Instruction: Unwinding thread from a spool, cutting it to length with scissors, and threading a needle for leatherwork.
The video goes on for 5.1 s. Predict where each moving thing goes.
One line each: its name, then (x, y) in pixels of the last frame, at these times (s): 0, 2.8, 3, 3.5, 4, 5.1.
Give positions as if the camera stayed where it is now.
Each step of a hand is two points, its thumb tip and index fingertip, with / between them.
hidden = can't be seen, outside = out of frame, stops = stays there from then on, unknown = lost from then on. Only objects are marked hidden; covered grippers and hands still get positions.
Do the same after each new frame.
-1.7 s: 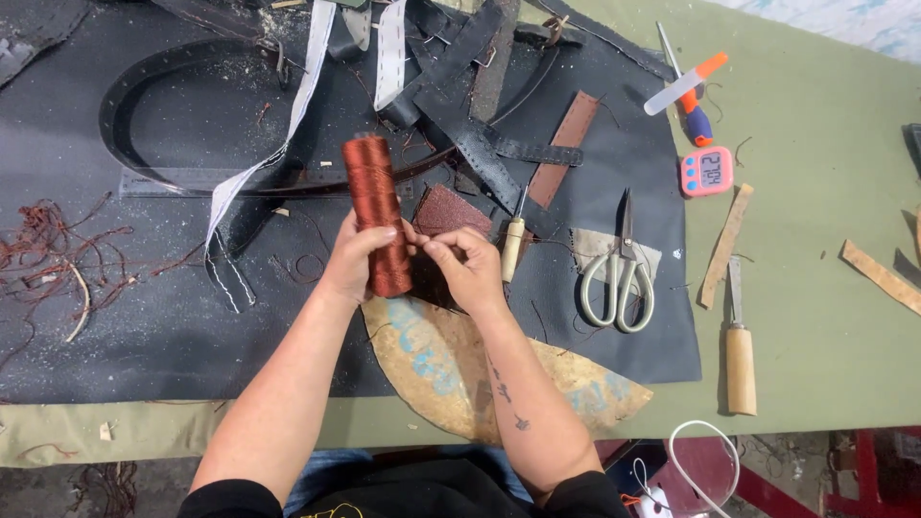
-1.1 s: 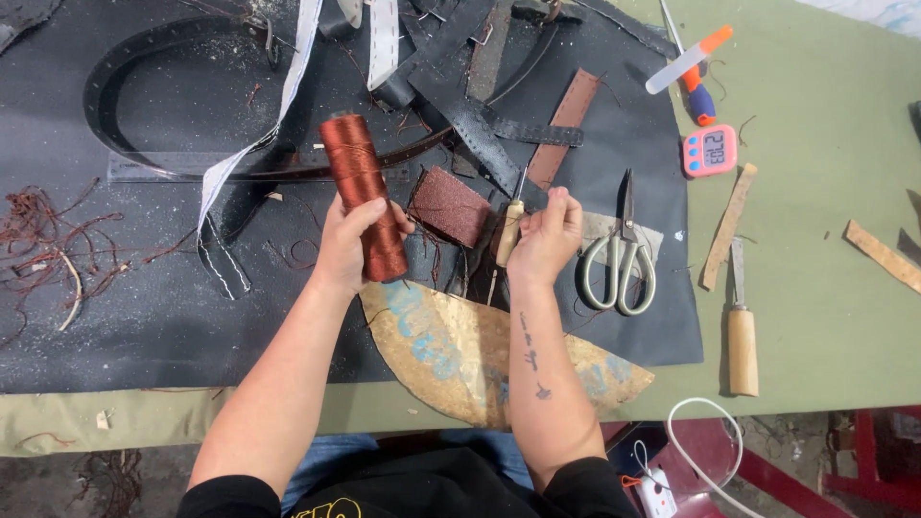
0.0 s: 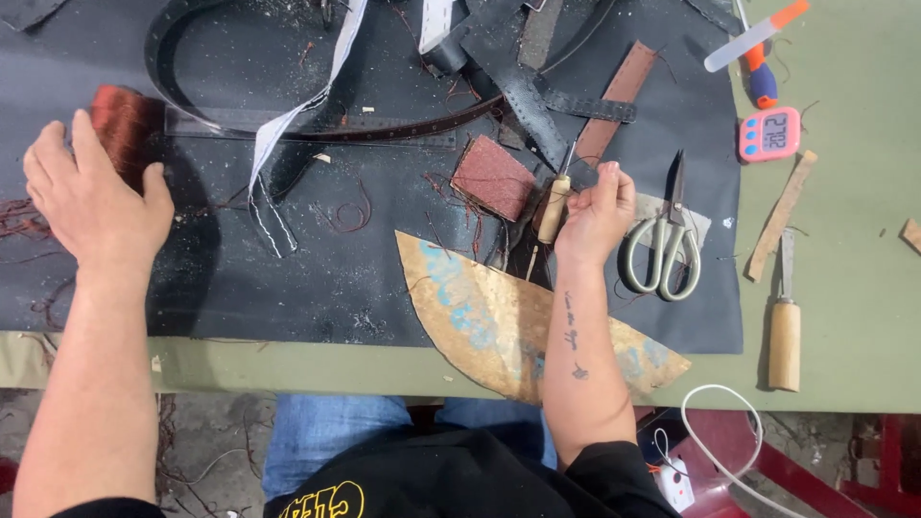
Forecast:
spool of copper-brown thread: (121, 138) (131, 159) stops
left hand: (159, 171)/(85, 123) (260, 206)/(245, 151) (420, 227)/(427, 194) (520, 216)/(529, 215) (479, 194)/(484, 187) (516, 188)/(517, 180)
right hand: (616, 168)/(604, 177) (645, 169)/(633, 176) (615, 166)/(603, 171) (607, 163)/(594, 162) (572, 172)/(555, 170) (523, 182)/(507, 203)

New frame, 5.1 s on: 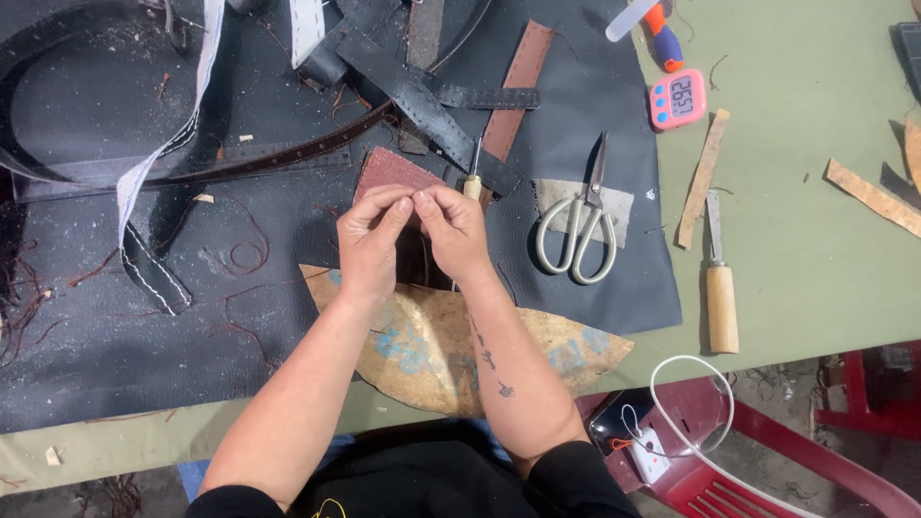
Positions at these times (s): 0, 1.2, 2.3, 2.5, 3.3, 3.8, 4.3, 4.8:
wooden-handled stitching awl: (472, 187) (514, 168) (463, 209) (476, 205) (437, 212) (440, 207) (440, 205) (457, 202)
black leather strap with stitch holes: (407, 101) (407, 101) (350, 167) (315, 166) (297, 235) (293, 266) (298, 259) (305, 227)
left hand: (412, 198)/(412, 188) (401, 196)/(405, 194) (401, 205)/(400, 203) (377, 191)/(376, 193) (385, 203)/(389, 202) (378, 196)/(384, 195) (373, 191)/(380, 194) (390, 196)/(395, 193)
right hand: (419, 190)/(407, 214) (507, 171)/(524, 145) (429, 208)/(433, 189) (432, 197)/(445, 184) (391, 204)/(400, 193) (408, 197)/(411, 187) (403, 199)/(408, 187) (425, 185)/(431, 175)

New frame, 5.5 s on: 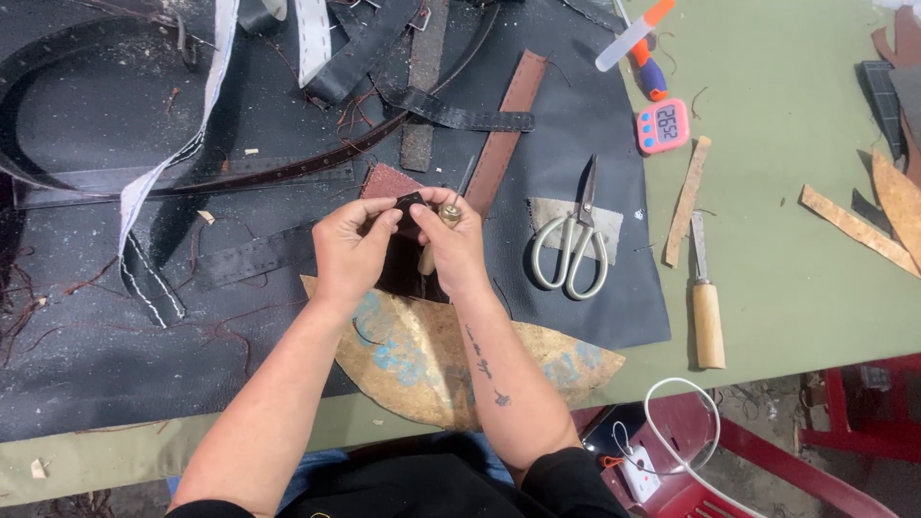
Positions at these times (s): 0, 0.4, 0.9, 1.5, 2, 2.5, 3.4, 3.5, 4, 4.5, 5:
wooden-handled stitching awl: (448, 216) (438, 221) (442, 220) (449, 218) (432, 224) (419, 226) (391, 238) stops
black leather strap with stitch holes: (299, 245) (296, 250) (299, 268) (299, 270) (286, 271) (275, 270) stops
left hand: (395, 213)/(395, 201) (384, 203)/(384, 206) (393, 214)/(395, 212) (403, 213)/(402, 210) (362, 189)/(369, 188) (347, 184)/(356, 183) (349, 183)/(354, 187) (349, 183)/(358, 187) (352, 183)/(363, 190) stops
right hand: (414, 208)/(420, 193) (398, 216)/(405, 199) (406, 210)/(408, 202) (417, 204)/(418, 206) (400, 212)/(404, 199) (410, 215)/(402, 194) (389, 237)/(372, 225) (393, 235)/(377, 223) (390, 234)/(376, 215) stops

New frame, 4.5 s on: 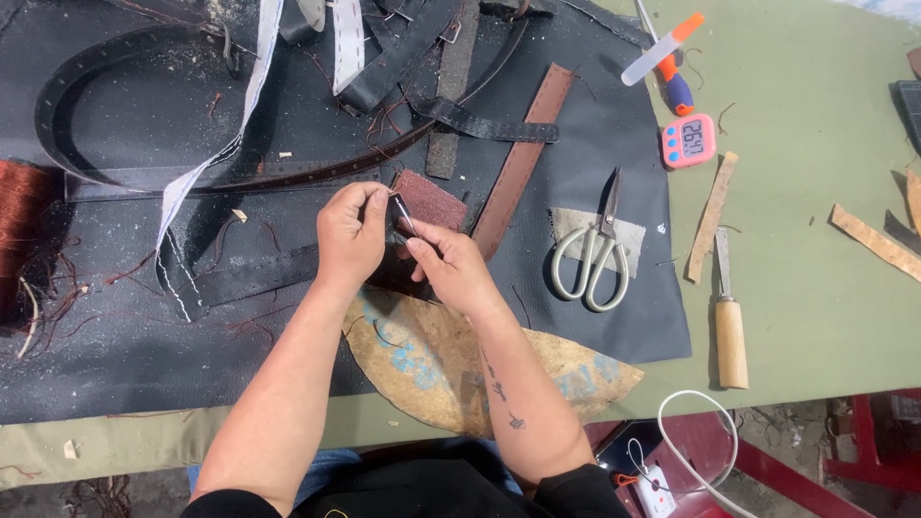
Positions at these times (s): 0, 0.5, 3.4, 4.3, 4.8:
wooden-handled stitching awl: (417, 240) (417, 240) (428, 223) (441, 235) (440, 236)
black leather strap with stitch holes: (305, 263) (306, 264) (312, 249) (336, 230) (335, 232)
left hand: (377, 188)/(391, 195) (378, 189)/(391, 195) (520, 78)/(494, 99) (60, 120)/(64, 127) unknown
right hand: (412, 239)/(403, 215) (411, 242)/(402, 215) (422, 226)/(410, 219) (435, 217)/(423, 202) (435, 217)/(425, 203)

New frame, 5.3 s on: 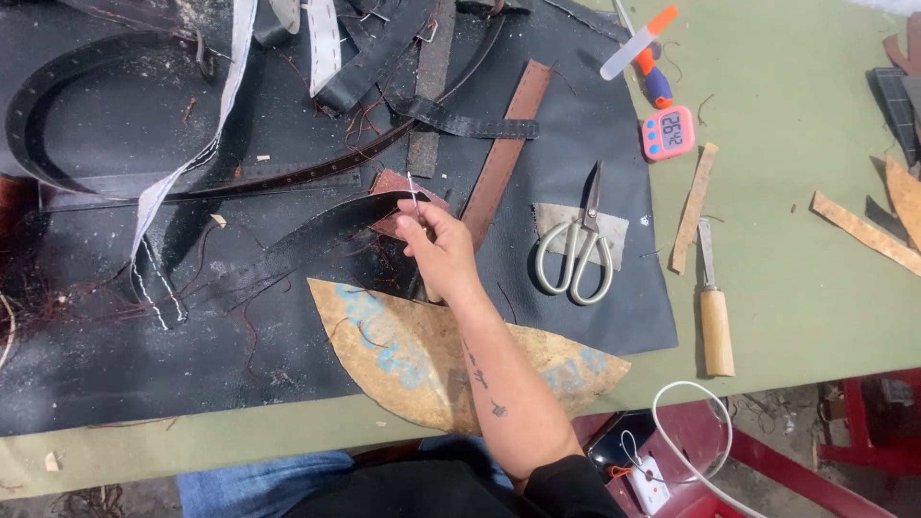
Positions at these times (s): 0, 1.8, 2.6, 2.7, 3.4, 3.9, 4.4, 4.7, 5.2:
wooden-handled stitching awl: (423, 233) (423, 249) (427, 255) (427, 257) (404, 259) (398, 245) stops
black leather strap with stitch holes: (317, 232) (314, 231) (305, 249) (306, 250) (292, 265) (299, 256) (277, 271) (272, 278) (280, 272)
left hand: (106, 207)/(84, 203) (70, 176)/(66, 165) (388, 199)/(391, 194) (389, 200)/(392, 197) (367, 193)/(370, 194) (290, 104)/(291, 118) (369, 188)/(371, 181) (361, 199)/(361, 182) (372, 208)/(373, 201)
right hand: (408, 221)/(403, 203) (417, 220)/(410, 191) (416, 220)/(403, 194) (416, 221)/(403, 194) (390, 232)/(383, 214) (380, 239)/(374, 224) (384, 235)/(376, 222) stops

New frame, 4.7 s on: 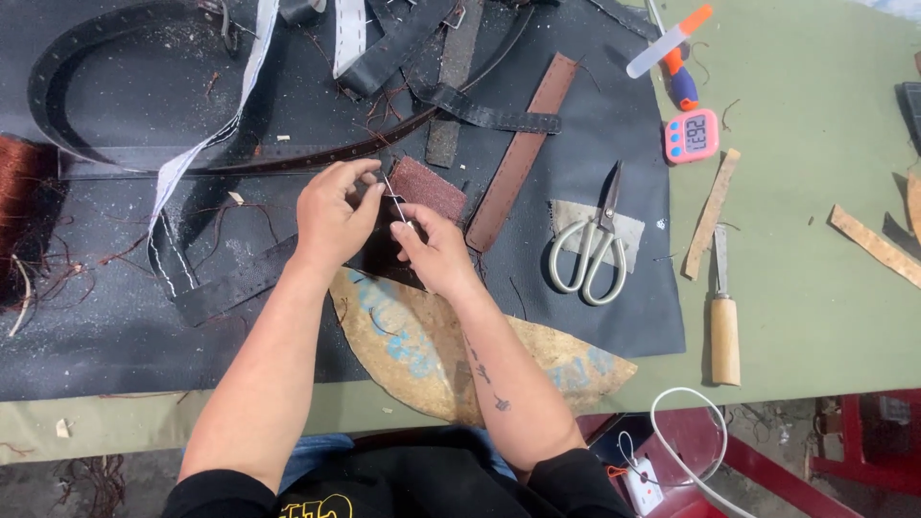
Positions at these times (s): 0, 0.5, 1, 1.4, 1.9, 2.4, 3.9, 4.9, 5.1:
black leather strap with stitch holes: (285, 259) (293, 254) (291, 245) (288, 244) (288, 236) (285, 237) (266, 260) (277, 257) (282, 250)
left hand: (378, 185)/(379, 168) (388, 195)/(389, 187) (389, 194)/(390, 194) (391, 189)/(390, 192) (390, 190)/(388, 190) (380, 182)/(381, 186) (362, 182)/(368, 180) (376, 186)/(383, 181) (385, 192)/(393, 191)

